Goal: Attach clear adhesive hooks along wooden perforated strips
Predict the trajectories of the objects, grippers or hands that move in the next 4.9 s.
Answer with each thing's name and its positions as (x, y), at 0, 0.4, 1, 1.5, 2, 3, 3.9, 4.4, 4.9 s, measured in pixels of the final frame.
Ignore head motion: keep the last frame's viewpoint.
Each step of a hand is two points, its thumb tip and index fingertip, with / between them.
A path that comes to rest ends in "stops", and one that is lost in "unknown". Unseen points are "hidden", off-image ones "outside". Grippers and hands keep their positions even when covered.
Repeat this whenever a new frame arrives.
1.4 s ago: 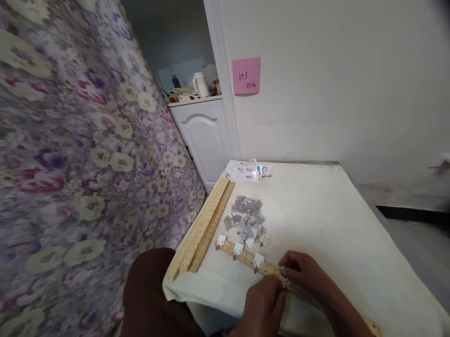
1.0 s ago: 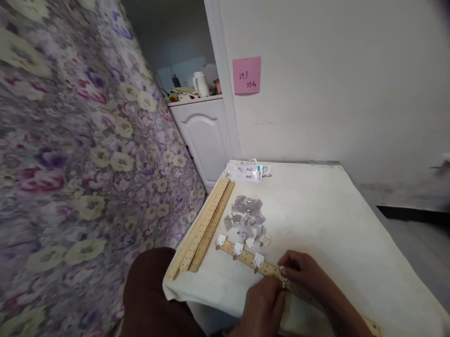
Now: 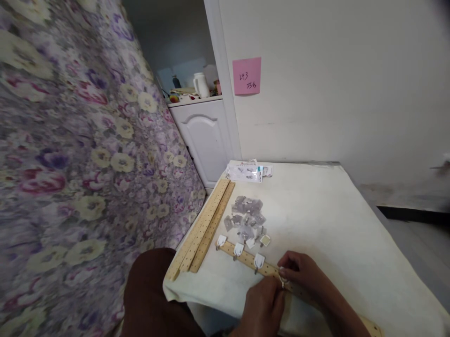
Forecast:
adhesive hook with white backing: (266, 241) (266, 241) (266, 241) (266, 241) (266, 241) (276, 242) outside (296, 331) (312, 323)
left hand: (279, 294)/(282, 301) (279, 293)/(283, 299) (278, 293)/(282, 301) (277, 296)/(282, 297) (275, 305)/(277, 310) (273, 304)/(278, 309) (291, 336)/(281, 325) (295, 335)/(285, 329) outside/(300, 329)
right hand: (282, 273)/(280, 270) (282, 273)/(281, 271) (282, 274)/(280, 269) (286, 264)/(285, 266) (290, 254)/(288, 256) (278, 243)/(276, 243) outside (297, 333)/(299, 319) (316, 319)/(312, 315)

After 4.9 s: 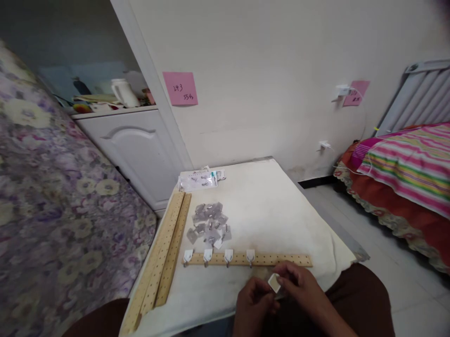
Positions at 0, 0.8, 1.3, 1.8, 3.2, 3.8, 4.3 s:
adhesive hook with white backing: (275, 283) (276, 281) (277, 286) hidden (277, 269) (275, 259) (276, 258)
left hand: (275, 296)/(269, 294) (274, 286)/(272, 287) (276, 296)/(271, 298) (273, 296)/(270, 303) (273, 286)/(277, 289) (272, 286)/(277, 291) (271, 284)/(277, 273)
right hand: (277, 278)/(275, 278) (279, 275)/(279, 282) (277, 277)/(276, 281) (276, 291)/(265, 289) (277, 264)/(275, 266) (276, 250)/(273, 254) (275, 250)/(272, 255)

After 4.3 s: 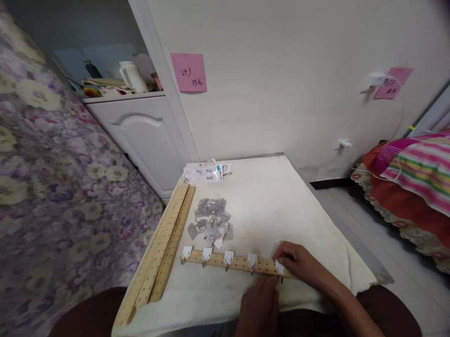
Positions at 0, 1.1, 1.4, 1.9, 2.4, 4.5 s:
adhesive hook with white backing: (218, 243) (218, 243) (218, 243) (218, 243) (218, 243) (241, 247)
left hand: (272, 295)/(280, 282) (269, 294)/(278, 269) stops
right hand: (280, 258)/(276, 263) (282, 258)/(277, 262) (281, 258)/(276, 262) (283, 267)/(277, 262) (282, 267)/(276, 263) (257, 252)/(254, 255)

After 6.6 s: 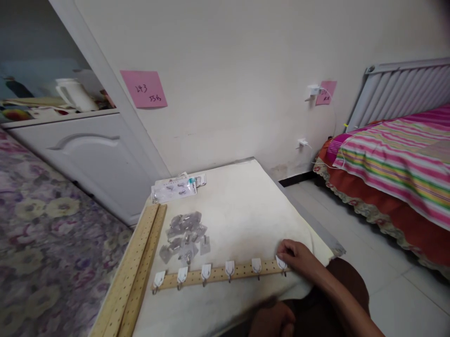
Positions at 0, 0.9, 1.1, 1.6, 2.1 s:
left hand: (285, 332)/(294, 323) (286, 301)/(279, 267) stops

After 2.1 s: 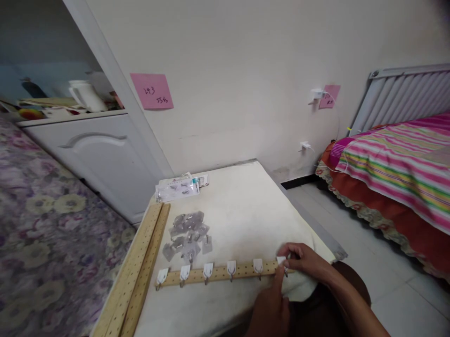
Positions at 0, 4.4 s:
perforated wooden strip: (228, 272) (277, 200)
right hand: (283, 264)/(280, 260) (268, 194)/(273, 193)

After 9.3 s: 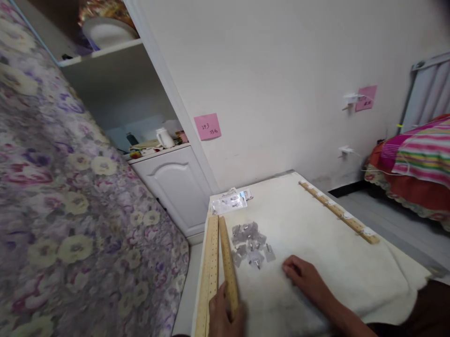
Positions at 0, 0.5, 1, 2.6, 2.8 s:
perforated wooden strip: (228, 264) (229, 258) (274, 288) (289, 276) (293, 276)
right hand: (283, 268)/(285, 274) (232, 286)/(231, 270) (329, 299)/(310, 289) (327, 258)/(325, 246) (286, 259)/(285, 261)

